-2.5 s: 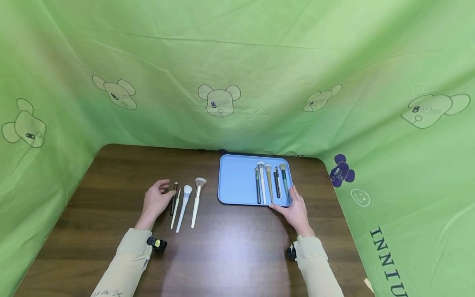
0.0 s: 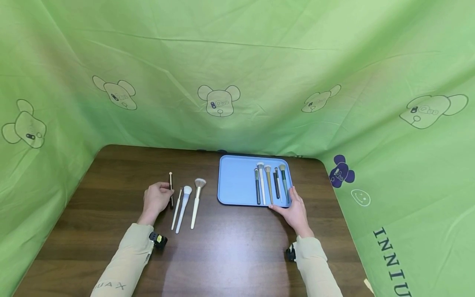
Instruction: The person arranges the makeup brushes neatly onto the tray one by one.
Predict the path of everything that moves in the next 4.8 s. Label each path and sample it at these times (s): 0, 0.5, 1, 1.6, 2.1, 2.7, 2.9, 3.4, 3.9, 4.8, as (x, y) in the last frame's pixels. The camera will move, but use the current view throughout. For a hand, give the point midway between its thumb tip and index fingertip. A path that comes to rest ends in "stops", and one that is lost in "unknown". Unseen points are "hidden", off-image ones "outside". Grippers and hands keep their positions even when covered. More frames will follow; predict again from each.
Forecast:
small black makeup brush: (171, 190) (176, 187) (183, 187) (195, 183) (208, 182) (222, 183) (225, 183) (229, 181) (236, 178) (248, 168)
left hand: (174, 188) (178, 186) (185, 185) (199, 182) (212, 181) (227, 181) (229, 181) (234, 180) (242, 177) (253, 167)

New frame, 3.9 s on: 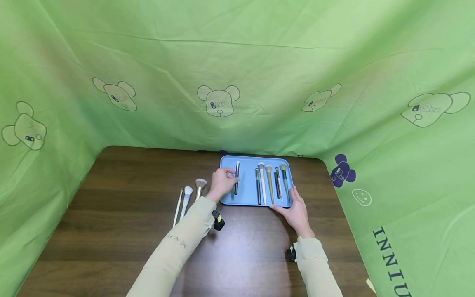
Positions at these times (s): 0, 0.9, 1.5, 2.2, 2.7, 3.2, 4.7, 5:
small black makeup brush: (237, 178) (248, 168) (251, 178) (252, 186) stops
left hand: (242, 177) (254, 167) (256, 177) (257, 185) (256, 188) (256, 189) (253, 181) (251, 178)

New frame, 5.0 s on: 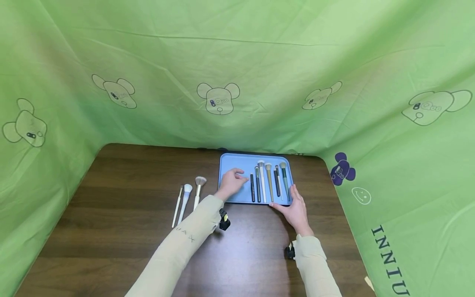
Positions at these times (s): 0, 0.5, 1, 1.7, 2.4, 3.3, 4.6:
left hand: (251, 176) (245, 172) (237, 169) (208, 170) (182, 179) (179, 196) (179, 198)

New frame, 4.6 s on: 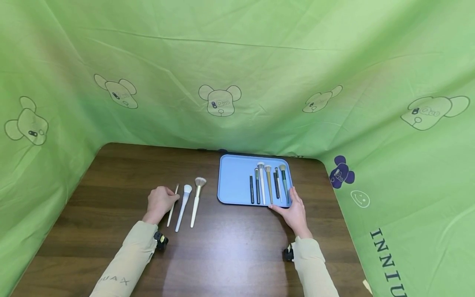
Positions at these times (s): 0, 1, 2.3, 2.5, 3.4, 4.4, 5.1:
thin cream makeup brush: (173, 205) (181, 193) (208, 182) (214, 181) (230, 177) (244, 177) (246, 182)
left hand: (179, 198) (184, 183) (213, 176) (220, 176) (236, 172) (249, 170) (252, 178)

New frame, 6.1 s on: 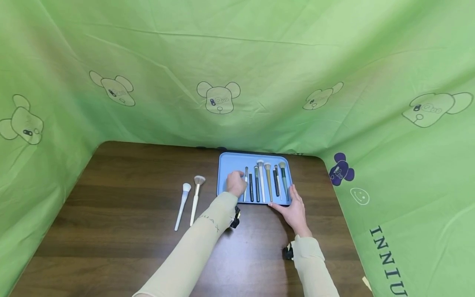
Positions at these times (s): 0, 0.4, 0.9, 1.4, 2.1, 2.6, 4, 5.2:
left hand: (249, 178) (250, 180) (251, 179) (248, 173) (240, 168) (234, 170) (190, 186) (187, 200)

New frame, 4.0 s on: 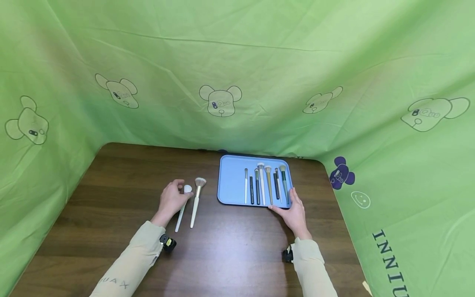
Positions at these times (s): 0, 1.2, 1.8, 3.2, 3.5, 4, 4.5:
large white makeup brush: (183, 209) (182, 207) (184, 198) (216, 178) (226, 175) (236, 173) (238, 177)
left hand: (191, 188) (188, 201) (188, 191) (221, 172) (231, 169) (240, 167) (243, 171)

